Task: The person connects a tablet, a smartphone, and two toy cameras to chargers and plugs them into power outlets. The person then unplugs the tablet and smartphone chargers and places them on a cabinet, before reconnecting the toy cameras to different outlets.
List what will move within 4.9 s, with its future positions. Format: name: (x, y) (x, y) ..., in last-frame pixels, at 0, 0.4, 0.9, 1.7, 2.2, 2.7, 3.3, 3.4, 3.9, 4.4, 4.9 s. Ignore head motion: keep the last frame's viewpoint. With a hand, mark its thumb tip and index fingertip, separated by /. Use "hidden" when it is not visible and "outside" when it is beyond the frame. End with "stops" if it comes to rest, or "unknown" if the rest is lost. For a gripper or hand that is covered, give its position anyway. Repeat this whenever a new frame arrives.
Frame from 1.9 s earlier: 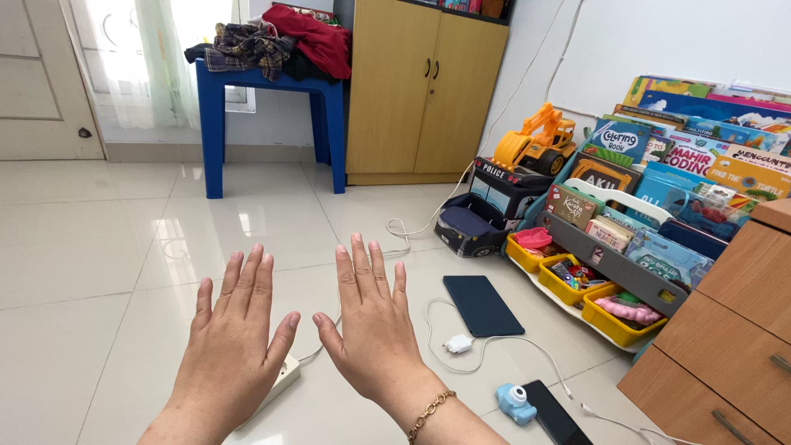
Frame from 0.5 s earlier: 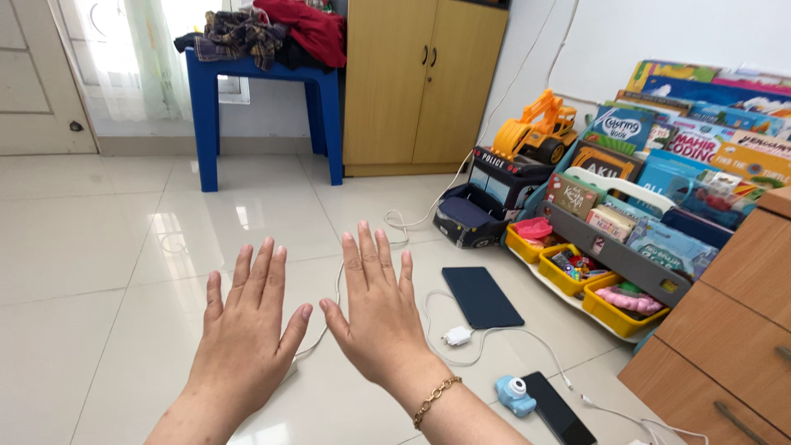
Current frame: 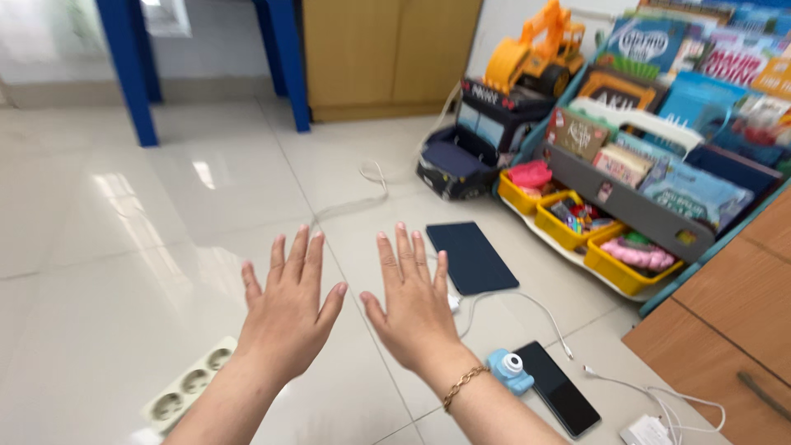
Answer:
tablet with dark blue cover: (471, 257) (471, 257) (471, 257) (457, 269) (454, 273) (443, 267) (349, 289) stops
small white charger with cable: (454, 303) (454, 303) (431, 306) (347, 227) (338, 283) (318, 311) (285, 360) (273, 351) (226, 288) (265, 270) (303, 268)
left hand: (341, 287)/(315, 231) (405, 285)/(390, 255) (416, 296)/(411, 292) (332, 227)/(346, 230) (357, 291)/(355, 299) (330, 324)/(332, 332) (301, 367)/(304, 379) (290, 354)/(295, 369) (209, 267)/(235, 277) (291, 263)/(296, 275) (337, 272)/(333, 275)
right hand: (363, 296)/(383, 234) (428, 301)/(443, 267) (427, 316)/(426, 295) (458, 312)/(481, 295) (468, 306)/(488, 304) (459, 268)/(470, 276) (275, 324)/(291, 332) (265, 335)/(279, 338) (329, 369)/(334, 390) (371, 225)/(379, 229) (349, 252)/(335, 239)

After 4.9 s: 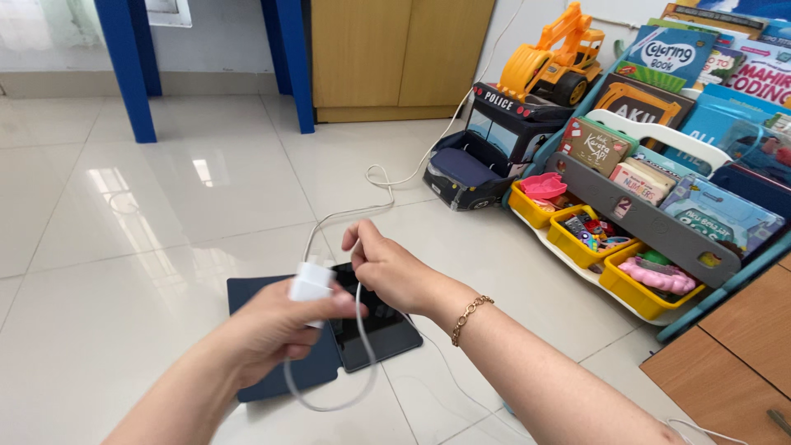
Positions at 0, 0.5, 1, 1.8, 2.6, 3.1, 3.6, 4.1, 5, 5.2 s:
tablet with dark blue cover: (373, 329) (373, 329) (373, 329) (373, 329) (363, 298) (364, 305) (360, 312) (374, 241) (235, 130) (235, 123)
small white charger with cable: (311, 290) (169, 304) (332, 268) (310, 377) (339, 347) (329, 347) (319, 352) (296, 277) (143, 202) (144, 200)
left hand: (349, 295)/(343, 296) (208, 307)/(203, 320) (353, 279)/(346, 278) (308, 409)/(310, 401) (359, 364)/(341, 351) (351, 356)/(333, 350) (340, 359)/(325, 356) (335, 273)/(317, 279) (232, 180)/(224, 151) (239, 181)/(220, 158)
right hand: (361, 271)/(345, 254) (465, 250)/(458, 249) (354, 288)/(358, 271) (508, 244)/(508, 247) (432, 323)/(429, 338) (394, 328)/(414, 329) (402, 337)/(407, 345) (426, 257)/(418, 263) (364, 274)/(355, 247) (368, 267)/(363, 245)

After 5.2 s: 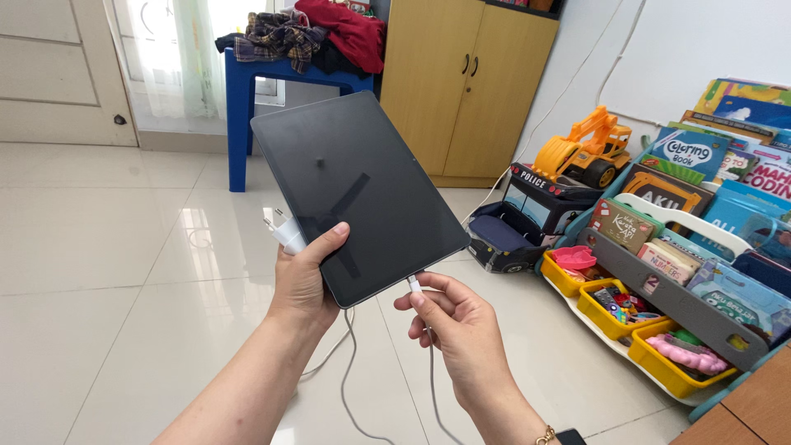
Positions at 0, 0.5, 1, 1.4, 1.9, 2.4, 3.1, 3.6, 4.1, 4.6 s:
tablet with dark blue cover: (358, 198) (359, 199) (368, 190) (352, 204) (363, 219) (272, 211) (75, 373) (89, 385) (58, 407) (77, 400)
small white charger with cable: (288, 235) (288, 233) (278, 221) (260, 238) (276, 250) (345, 319) (284, 350) (285, 357) (242, 395) (227, 409)
left hand: (346, 229)/(330, 213) (348, 229)/(337, 205) (339, 228)/(332, 212) (320, 245)/(321, 225) (335, 248)/(326, 210) (223, 233)/(229, 208) (35, 411)/(47, 386) (62, 423)/(67, 405) outside/(26, 430) (43, 440)/(53, 424)
right hand: (417, 295)/(414, 281) (415, 298)/(408, 288) (437, 299)/(419, 287) (491, 274)/(435, 283) (351, 328)/(352, 307) (355, 334)/(356, 342) (288, 340)/(300, 345) (285, 363)/(283, 348) (244, 398)/(243, 380) (231, 415)/(225, 403)

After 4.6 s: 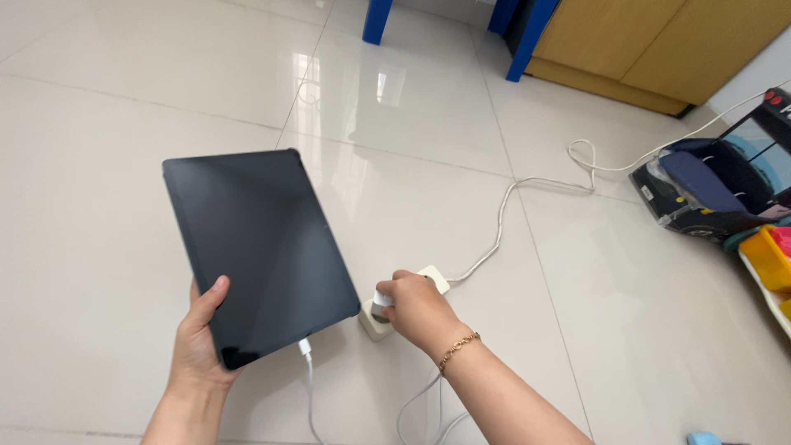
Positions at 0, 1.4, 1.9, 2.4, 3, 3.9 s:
tablet with dark blue cover: (260, 253) (343, 251) (350, 257) stops
small white charger with cable: (383, 300) (461, 276) stops
left hand: (225, 281)/(223, 260) (266, 273)/(315, 276) (283, 274)/(312, 264) stops
right hand: (388, 309)/(380, 292) (418, 278)/(411, 259) (422, 273)/(413, 255) stops

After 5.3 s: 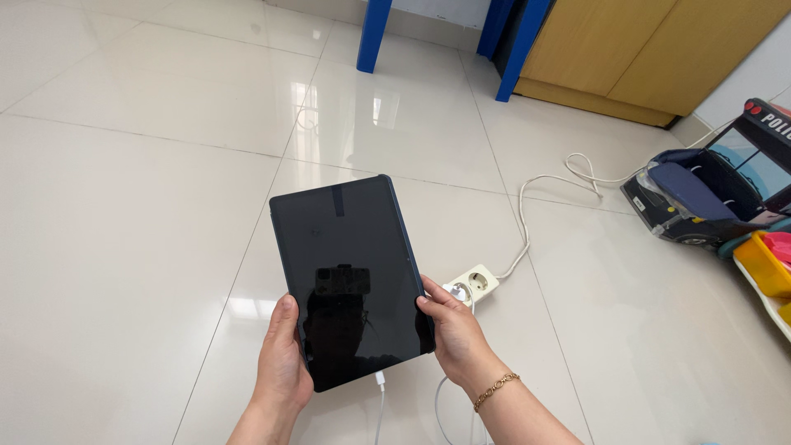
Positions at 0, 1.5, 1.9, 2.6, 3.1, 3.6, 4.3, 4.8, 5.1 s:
tablet with dark blue cover: (352, 282) (353, 283) (343, 272) (315, 295) (322, 308) (327, 306) (319, 292) stops
left hand: (290, 297)/(315, 289) (289, 297)/(313, 290) (289, 301)/(305, 294) (249, 307)/(235, 289) (238, 306)/(260, 291) (239, 298)/(242, 303) (299, 289)/(285, 273) (652, 357)/(638, 332) outside/(746, 424)
right hand: (421, 298)/(411, 276) (418, 302)/(410, 282) (419, 300)/(410, 299) (394, 284)/(392, 290) (398, 313)/(387, 308) (402, 320)/(395, 314) (407, 291)/(404, 281) (743, 390)/(726, 376) outside

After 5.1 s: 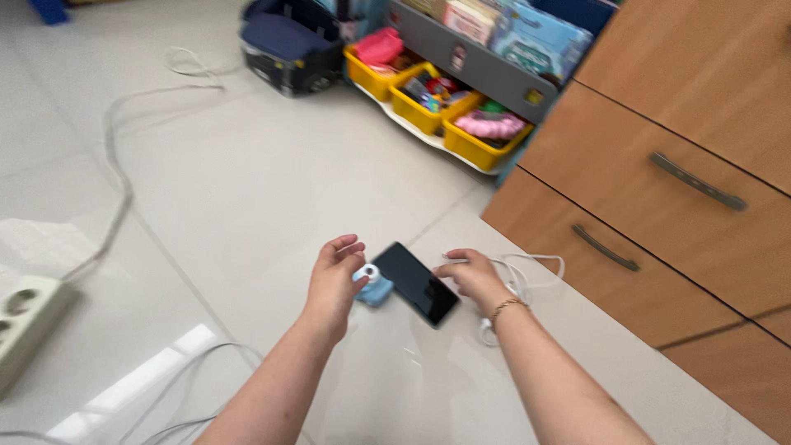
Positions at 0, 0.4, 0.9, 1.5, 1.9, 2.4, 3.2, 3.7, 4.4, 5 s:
black smartphone: (415, 283) (411, 275) (394, 225) (305, 223) (300, 235) (335, 233) (379, 235) (362, 213) (388, 229) (317, 229)
large white charger with cable: (489, 329) (489, 329) (489, 329) (489, 329) (489, 329) (489, 329) (489, 329) (489, 329) (496, 310) (466, 316)
left hand: (360, 256)/(355, 236) (371, 263)/(371, 250) (363, 227)/(371, 226) (260, 201)/(327, 203) (256, 209)/(314, 216) (298, 206)/(333, 210) (343, 211)/(376, 220) (314, 192)/(367, 197) (345, 207)/(398, 209) (274, 208)/(336, 205)
right hand: (437, 272)/(445, 257) (411, 325)/(434, 275) (384, 266)/(411, 226) (320, 281)/(331, 201) (340, 200)/(333, 225) (362, 175)/(363, 218) (372, 193)/(373, 196) (376, 221)/(362, 215) (500, 283)/(530, 271) (454, 262)/(454, 269)

